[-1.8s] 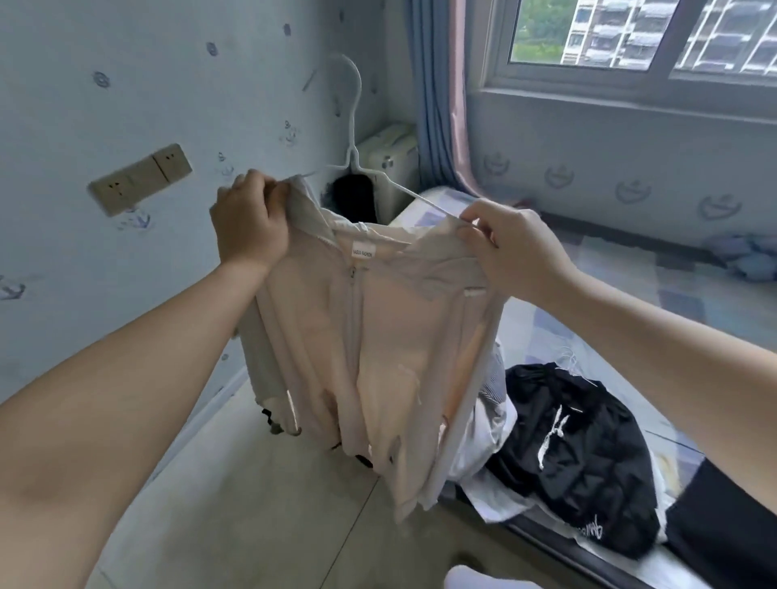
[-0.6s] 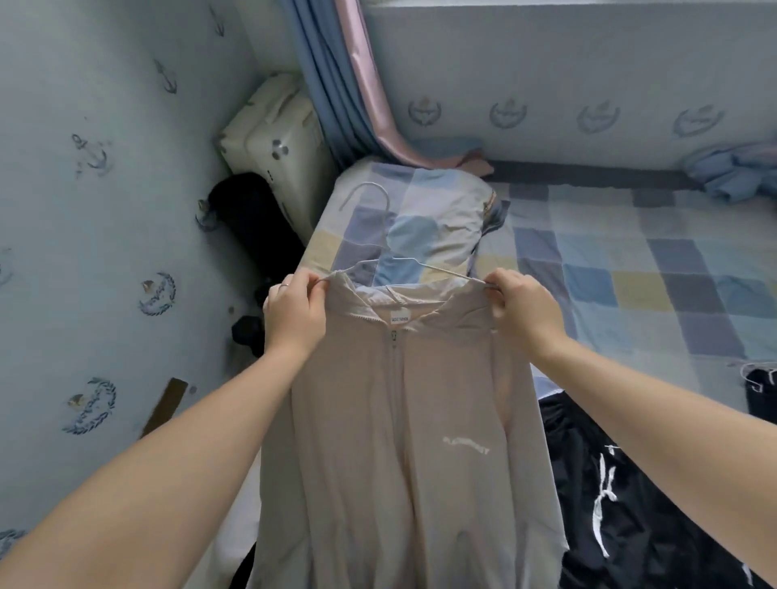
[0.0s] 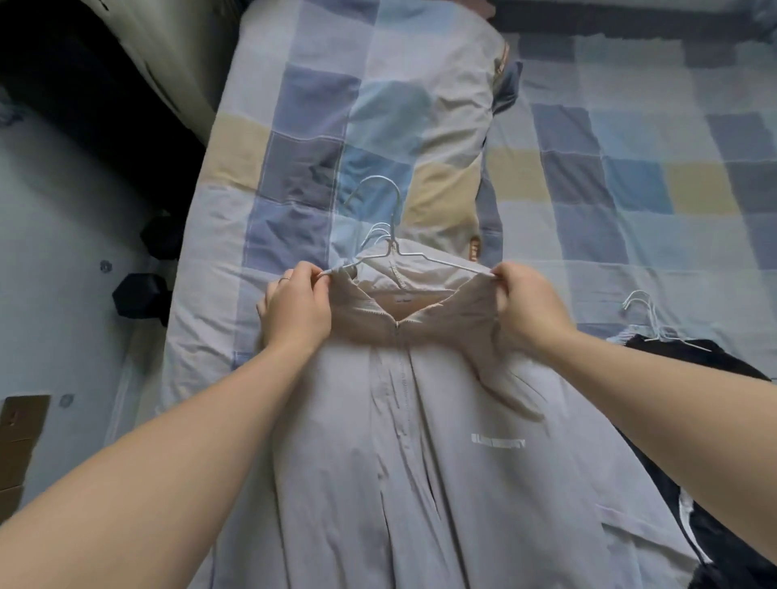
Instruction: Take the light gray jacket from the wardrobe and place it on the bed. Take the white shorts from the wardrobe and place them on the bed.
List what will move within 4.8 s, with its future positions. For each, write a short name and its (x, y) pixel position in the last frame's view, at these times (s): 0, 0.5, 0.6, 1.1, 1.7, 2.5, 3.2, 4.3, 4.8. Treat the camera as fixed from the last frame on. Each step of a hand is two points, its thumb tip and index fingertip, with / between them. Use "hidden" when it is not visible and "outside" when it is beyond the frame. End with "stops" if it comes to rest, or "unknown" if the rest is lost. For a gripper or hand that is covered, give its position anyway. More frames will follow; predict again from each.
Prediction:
left hand: (318, 274)/(316, 280) (362, 355)/(334, 318) (386, 396)/(353, 343) outside unknown
right hand: (502, 281)/(493, 276) (484, 354)/(498, 303) (498, 393)/(511, 331) outside unknown

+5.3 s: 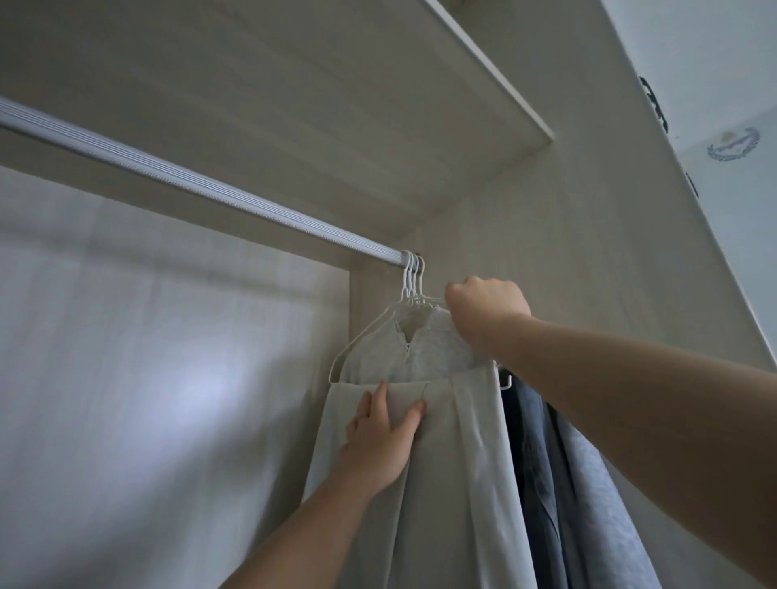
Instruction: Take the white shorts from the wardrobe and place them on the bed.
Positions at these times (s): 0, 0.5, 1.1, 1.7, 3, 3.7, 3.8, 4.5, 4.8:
white shorts on hanger: (419, 486) (417, 479) (517, 522) hidden hidden hidden hidden hidden hidden
left hand: (418, 399)/(382, 379) (421, 386)/(378, 362) (466, 346)/(413, 299) outside unknown
right hand: (474, 306)/(460, 305) (459, 276)/(462, 284) (584, 260)/(588, 273) unknown

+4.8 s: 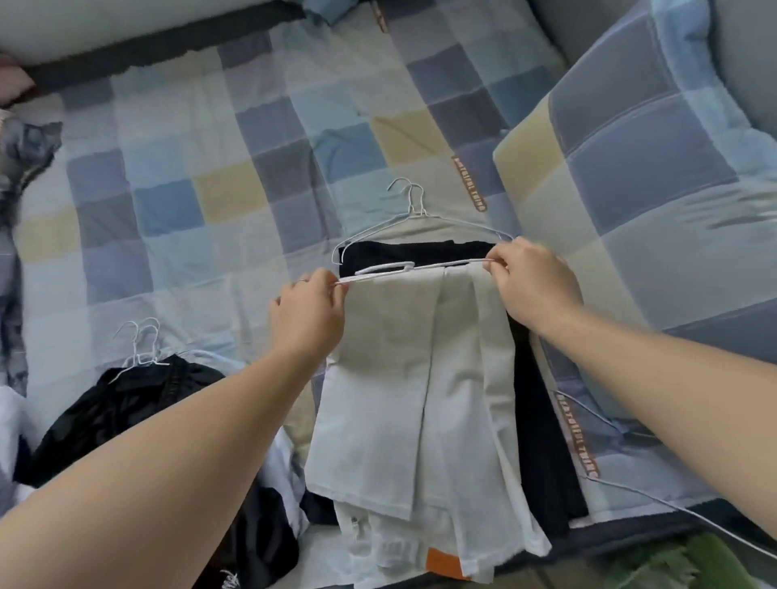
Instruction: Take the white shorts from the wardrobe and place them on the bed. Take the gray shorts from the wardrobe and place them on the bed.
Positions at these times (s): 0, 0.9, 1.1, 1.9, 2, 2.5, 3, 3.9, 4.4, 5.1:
white shorts on hanger: (419, 413) (390, 410) stops
left hand: (339, 279)/(333, 287) (327, 410)/(311, 341) (245, 548)/(238, 425) unknown
right hand: (492, 256)/(490, 260) (433, 396)/(460, 334) (386, 543)/(449, 449) unknown

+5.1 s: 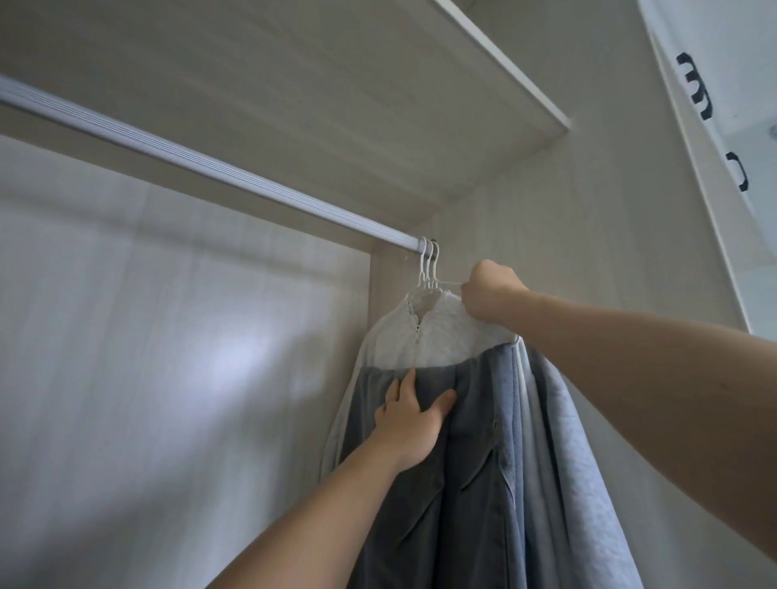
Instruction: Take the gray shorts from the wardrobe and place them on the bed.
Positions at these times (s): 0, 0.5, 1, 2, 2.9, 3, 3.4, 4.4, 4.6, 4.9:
gray shorts on hanger: (437, 474) (427, 471) (453, 475) hidden hidden hidden hidden hidden hidden hidden
left hand: (451, 388)/(409, 366) (441, 382)/(403, 360) (443, 344)/(405, 305) unknown
right hand: (471, 288)/(477, 296) (462, 270)/(464, 284) (537, 259)/(533, 279) unknown

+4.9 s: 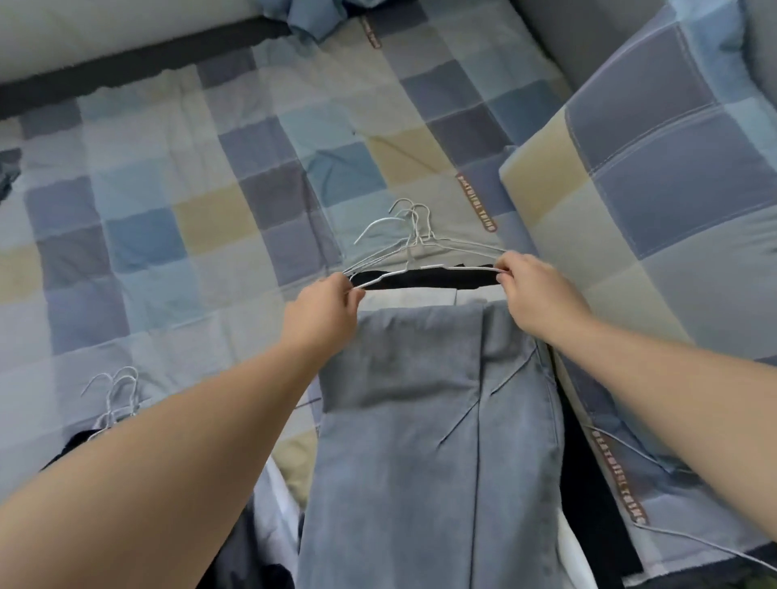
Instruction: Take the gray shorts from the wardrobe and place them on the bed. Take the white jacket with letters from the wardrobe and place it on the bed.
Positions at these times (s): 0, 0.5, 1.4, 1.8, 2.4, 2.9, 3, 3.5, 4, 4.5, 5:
left hand: (357, 284)/(348, 295) (385, 336)/(360, 289) unknown
right hand: (503, 270)/(498, 269) (478, 327)/(504, 277) outside unknown

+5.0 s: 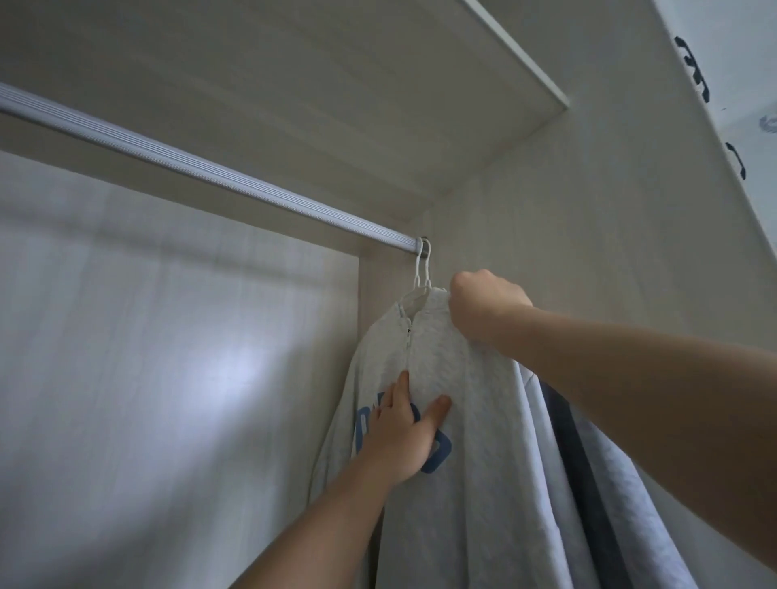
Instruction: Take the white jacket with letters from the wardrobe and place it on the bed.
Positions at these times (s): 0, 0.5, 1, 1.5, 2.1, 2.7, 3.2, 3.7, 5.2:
white jacket with blue letters: (443, 461) (444, 444) (623, 512) hidden hidden hidden hidden hidden hidden
left hand: (446, 394)/(407, 369) (437, 349)/(397, 315) (513, 296)/(460, 258) outside unknown
right hand: (468, 299)/(468, 305) (470, 264)/(477, 272) (678, 215)/(704, 224) unknown

